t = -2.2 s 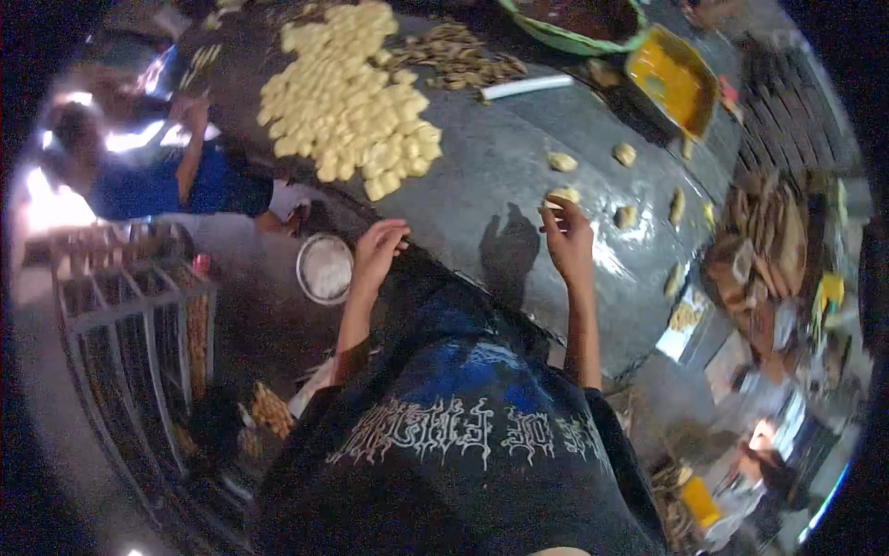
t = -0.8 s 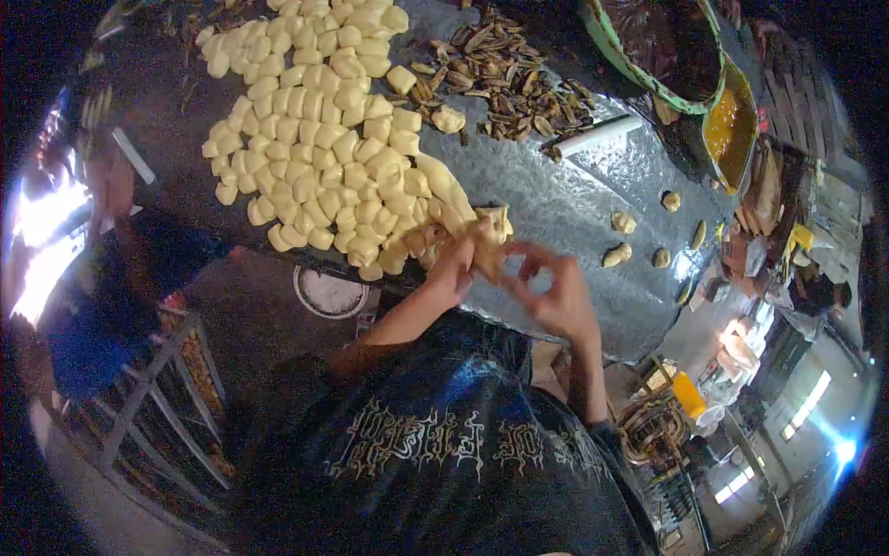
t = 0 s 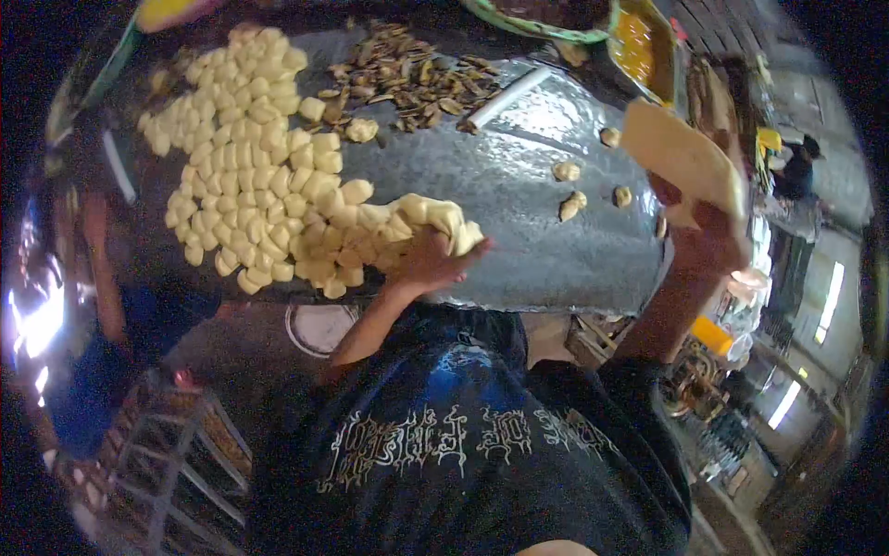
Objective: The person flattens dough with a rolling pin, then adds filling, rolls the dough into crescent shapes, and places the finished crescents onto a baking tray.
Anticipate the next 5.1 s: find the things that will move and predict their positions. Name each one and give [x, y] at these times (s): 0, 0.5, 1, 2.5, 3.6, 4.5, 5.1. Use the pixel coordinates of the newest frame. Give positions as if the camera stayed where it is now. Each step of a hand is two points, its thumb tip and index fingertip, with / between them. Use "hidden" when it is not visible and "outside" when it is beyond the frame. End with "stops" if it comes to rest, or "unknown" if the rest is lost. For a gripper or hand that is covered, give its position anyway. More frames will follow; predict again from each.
pale dough piece: hidden [553, 322] [584, 172] stops
pale dough piece: hidden [493, 283] [526, 264] hidden [542, 113] stops
left hand: [484, 249]/[465, 254] [546, 245]/[544, 242] [547, 244]/[553, 237] [461, 214]/[449, 170] [559, 297]/[554, 280] [549, 237]/[556, 223] [431, 209]/[421, 178]
right hand: [710, 181]/[720, 143] [583, 355]/[582, 329] [603, 193]/[615, 174] [618, 190]/[615, 167] [609, 264]/[601, 253] [610, 240]/[605, 220] [445, 199]/[444, 179]

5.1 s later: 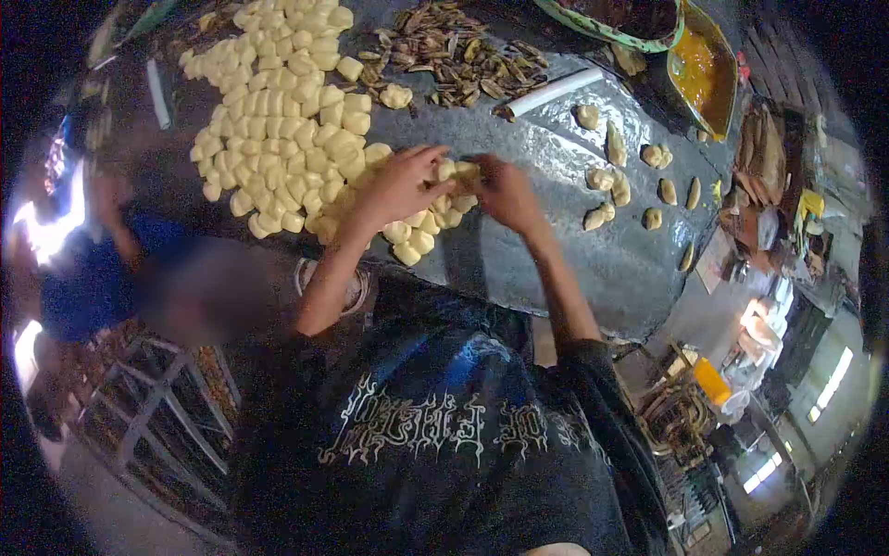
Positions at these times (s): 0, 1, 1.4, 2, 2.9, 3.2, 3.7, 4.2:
pale dough piece: hidden [539, 175] [520, 172] stops
pale dough piece: hidden hidden [625, 309] [606, 306] [583, 278] [586, 354] [632, 266] [632, 266]
pale dough piece: hidden hidden hidden hidden hidden hidden [590, 274] [662, 255]
pale dough piece: hidden hidden hidden hidden [568, 247] [512, 205] [572, 287] [526, 247]
left hand: [450, 188]/[447, 155] [541, 218]/[544, 171] [612, 335]/[627, 292] [548, 290]/[548, 284] [602, 285]/[596, 262] [551, 229]/[548, 227] [610, 320]/[612, 301] [574, 288]/[570, 264]
right hand: [469, 181]/[472, 160] [645, 299]/[629, 272] [658, 338]/[643, 319] [574, 248]/[600, 202] [608, 298]/[609, 281] [618, 395]/[618, 374] [641, 318]/[645, 297] [685, 288]/[694, 271]

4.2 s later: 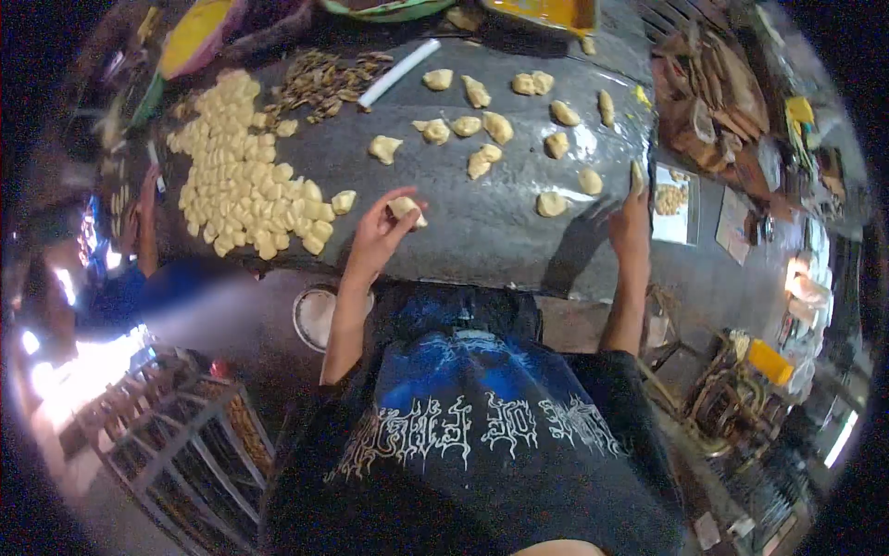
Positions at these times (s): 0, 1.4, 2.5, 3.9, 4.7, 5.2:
dough piece for chocolate crescent: hidden hidden hidden hidden [441, 199] [561, 234]
pale dough piece: [406, 210] [346, 135] stops
pale dough piece: hidden [379, 212] [411, 173] stops
joined pair of dough pieces: hidden hidden hidden hidden [326, 234] [455, 138]
left hand: [421, 216]/[416, 197] [323, 220]/[319, 189] [249, 212]/[269, 199] [273, 176]/[272, 154] [329, 240]/[313, 236] [433, 139]/[435, 138]
right hand: [615, 197]/[623, 175] [330, 215]/[337, 200] [424, 238]/[418, 220] [309, 182]/[312, 159] [449, 209]/[441, 186] [576, 245]/[559, 212]

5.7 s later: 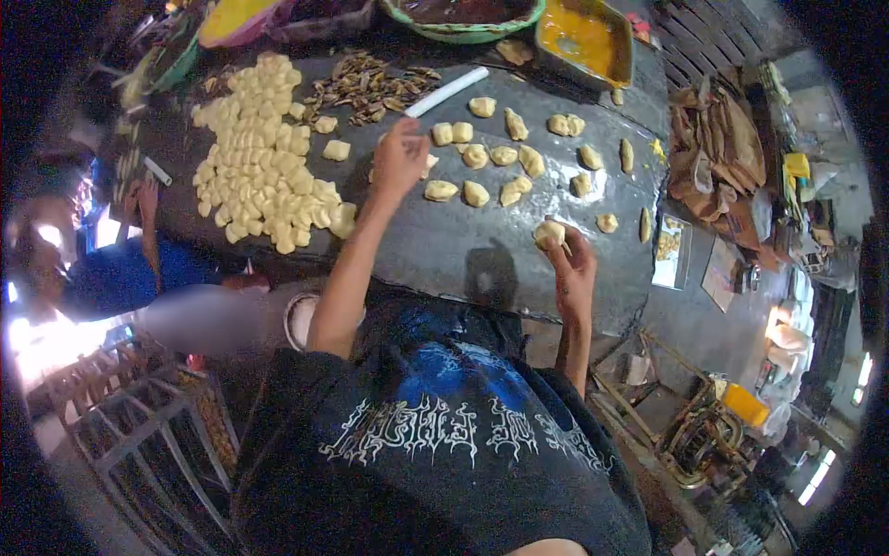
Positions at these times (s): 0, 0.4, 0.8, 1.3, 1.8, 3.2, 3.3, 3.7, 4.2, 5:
dough piece for chocolate crescent: [550, 234] [427, 186] [398, 197] [482, 255] [534, 214] outside outside [457, 4] [480, 171] [322, 144]
left hand: [429, 139]/[421, 129] [396, 188]/[390, 166] [382, 187]/[377, 178] [508, 264]/[510, 253] [487, 248]/[471, 202] [332, 115]/[339, 109] [336, 116]/[343, 109] [393, 92]/[411, 87] [436, 169]/[452, 164] [303, 152]/[306, 136]
right hand: [548, 239]/[554, 221] [421, 193]/[430, 170] [399, 181]/[391, 180] [534, 251]/[491, 230] [561, 211]/[539, 217] outside outside outside [495, 206]/[490, 185] [416, 89]/[418, 84]

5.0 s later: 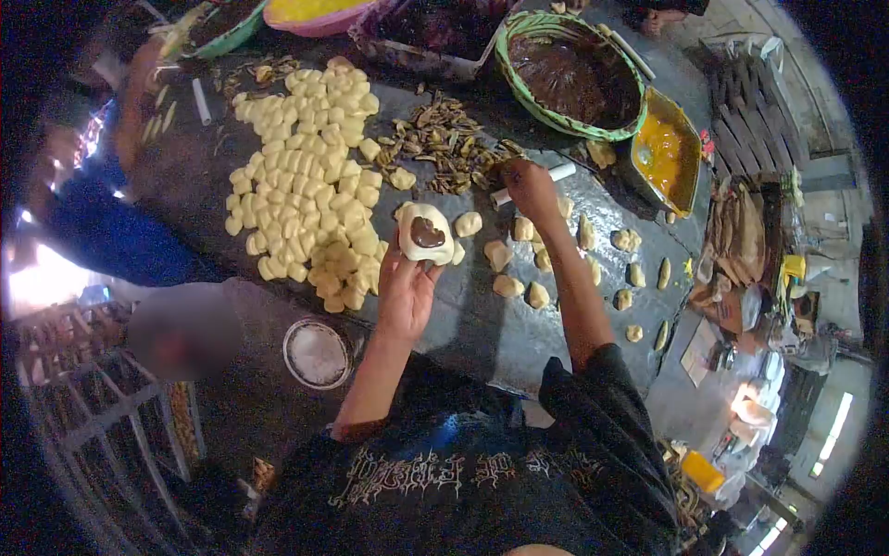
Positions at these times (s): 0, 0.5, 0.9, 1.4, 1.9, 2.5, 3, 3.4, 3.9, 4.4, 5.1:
white rolling pin: [542, 181] [542, 181] [542, 181] [542, 181] [542, 181] [542, 181] [542, 181] [542, 181] [542, 181] [528, 184] [520, 339]
dough piece for chocolate crescent: [425, 232] [429, 186] [483, 194] [630, 444] [599, 491] [524, 345] stops
brown banana slice: hidden [477, 141] [487, 188] [636, 436] [598, 493] hidden hidden hidden hidden hidden hidden
pale dough piece: [508, 286] [508, 286] [508, 286] [508, 286] [508, 286] [508, 286] [508, 286] [511, 277] [423, 247] stops
left hand: [411, 246]/[409, 217] [404, 195]/[412, 174] [444, 209]/[475, 180] [578, 464]/[617, 403] [601, 490]/[606, 468] [521, 347]/[517, 334] [519, 337]/[518, 328] [510, 284]/[513, 269] [447, 262]/[427, 243] [496, 294]/[501, 283] [515, 335]/[518, 305]
right hand: [510, 175]/[512, 167] [484, 154]/[489, 140] [550, 234]/[564, 193] [635, 478]/[632, 501] [617, 503]/[628, 497] [533, 349]/[539, 342] [560, 322]/[568, 315] [606, 293]/[617, 281] [645, 300]/[653, 293] [555, 191]/[542, 170] [536, 356]/[536, 329]

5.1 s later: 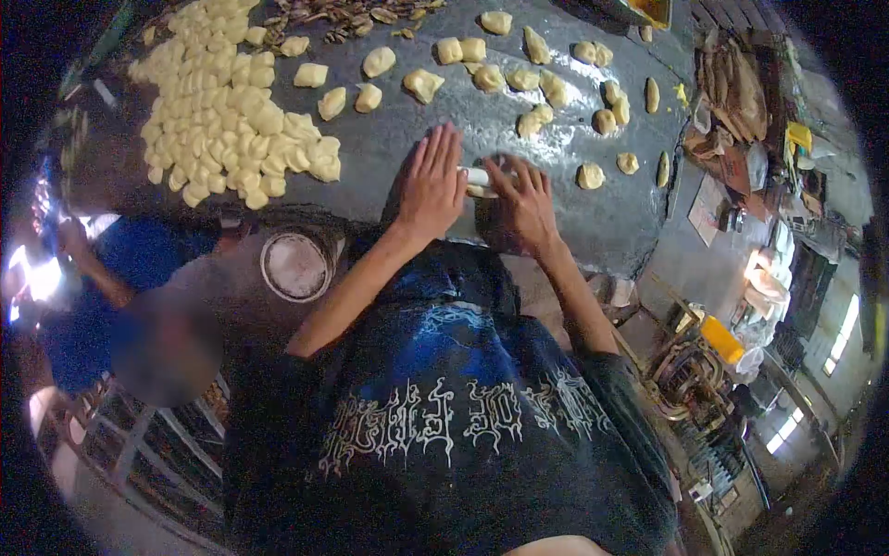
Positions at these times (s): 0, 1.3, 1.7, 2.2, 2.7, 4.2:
white rolling pin: [475, 177] [497, 116] stops
dough piece for chocolate crescent: [479, 190] [494, 168] [495, 162] [494, 160] [491, 158] [487, 140]
left hand: [464, 170]/[456, 131] [483, 176]/[485, 163] [477, 163]/[481, 149] [476, 173]/[483, 156] [477, 171]/[480, 154] [455, 153]/[448, 125]
right hand: [501, 195]/[492, 159] [509, 187]/[508, 164] [521, 154]/[524, 137] [516, 160]/[534, 129] [599, 112]/[611, 101] [502, 149]/[510, 135]

